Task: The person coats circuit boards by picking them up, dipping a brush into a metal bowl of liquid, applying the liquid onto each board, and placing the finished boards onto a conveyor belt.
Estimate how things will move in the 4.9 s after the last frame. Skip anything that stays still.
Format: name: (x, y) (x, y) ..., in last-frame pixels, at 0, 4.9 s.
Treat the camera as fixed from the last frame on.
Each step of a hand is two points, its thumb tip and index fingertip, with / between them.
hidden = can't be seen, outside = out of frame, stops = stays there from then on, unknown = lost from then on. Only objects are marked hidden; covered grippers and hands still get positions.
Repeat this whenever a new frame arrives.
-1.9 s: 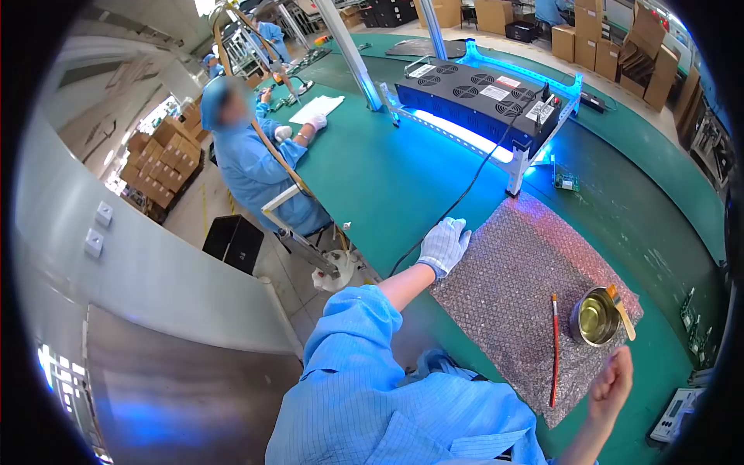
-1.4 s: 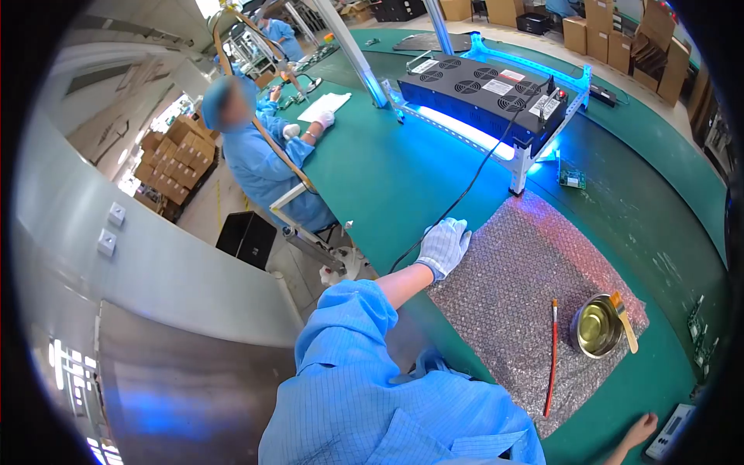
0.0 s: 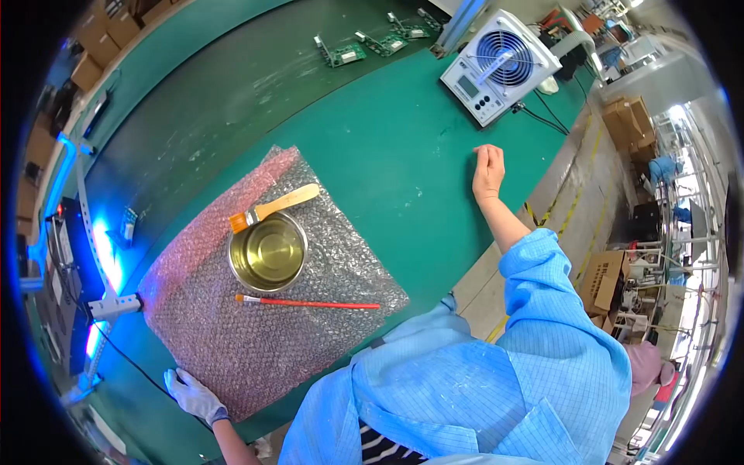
right hand: (485, 150)/(479, 152) (522, 157)/(528, 157)

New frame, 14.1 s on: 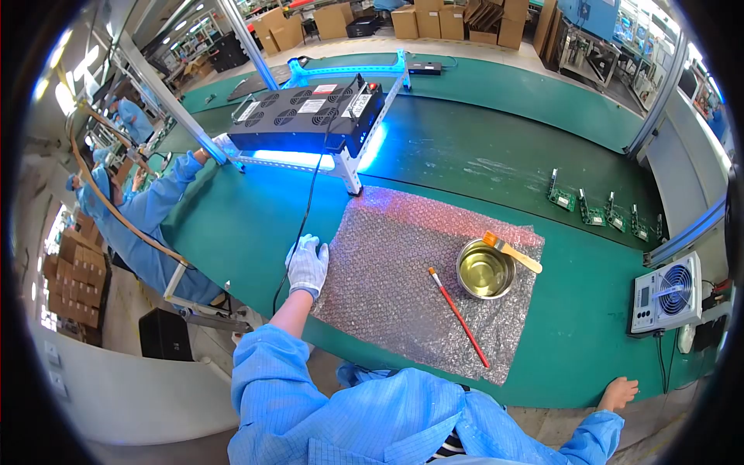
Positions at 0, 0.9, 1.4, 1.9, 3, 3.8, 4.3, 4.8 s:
right hand: (628, 381)/(634, 383) (626, 376)/(630, 380) (617, 381)/(619, 377) unknown

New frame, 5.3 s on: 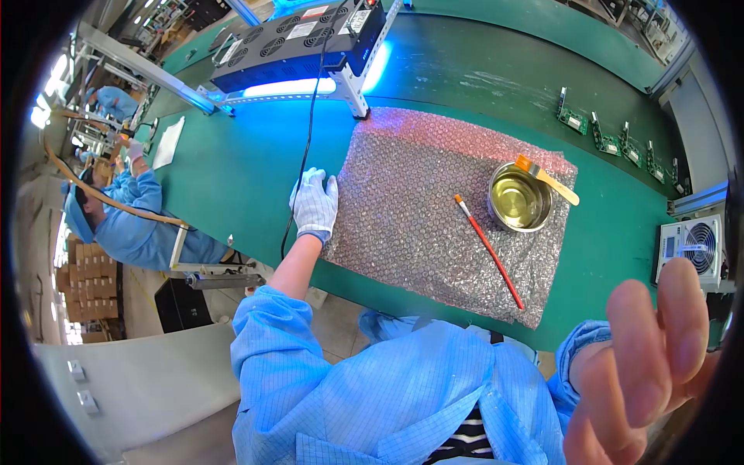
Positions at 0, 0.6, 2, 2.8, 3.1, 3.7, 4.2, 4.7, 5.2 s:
wide wooden-handled brush: (548, 180) (548, 180) (548, 180) (558, 179) (593, 179) (571, 206) (563, 208) (590, 215) (586, 204)
green circuit board: (572, 119) (572, 119) (572, 119) (572, 119) (572, 119) (595, 117) (525, 186) (548, 208) (528, 216)
left hand: (332, 180)/(322, 174) (332, 179)/(322, 174) (331, 179)/(319, 173) (528, 97)/(509, 94) (558, 103)/(543, 96) (447, 123)/(451, 128) (416, 172)/(423, 170) (438, 161)/(448, 159) (466, 166)/(475, 164)

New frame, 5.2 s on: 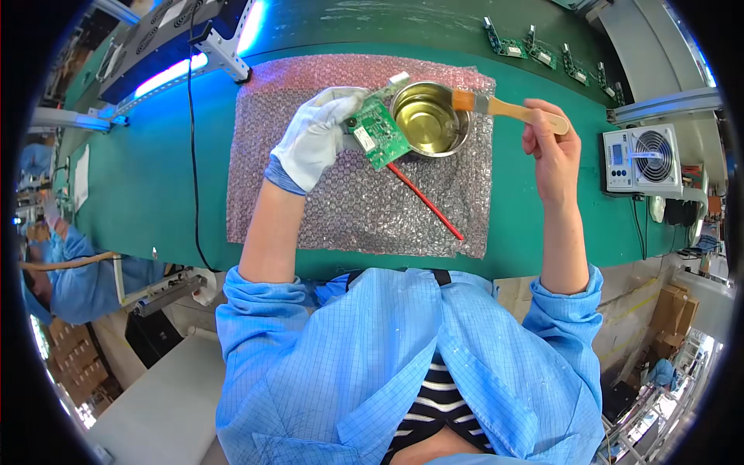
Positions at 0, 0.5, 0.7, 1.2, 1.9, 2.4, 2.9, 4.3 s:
wide wooden-handled brush: (509, 112) (454, 133) (454, 132) (459, 161) (436, 139) (433, 144) (449, 135) (483, 121)
green circuit board: (378, 131) (398, 152) (400, 155) (389, 142) (395, 137) (394, 140) (394, 136) (343, 43)
left hand: (350, 97)/(364, 93) (381, 110)/(392, 106) (386, 113)/(395, 107) (367, 105)/(375, 97) (371, 99)/(375, 94) (374, 103)/(376, 98) (368, 105)/(372, 94) (318, 26)/(312, 34)
right hand: (541, 111)/(527, 107) (479, 142)/(464, 130) (473, 133)/(460, 122) (475, 154)/(463, 150) (445, 143)/(438, 129) (440, 149)/(435, 138) (470, 137)/(460, 130) (501, 129)/(492, 127)

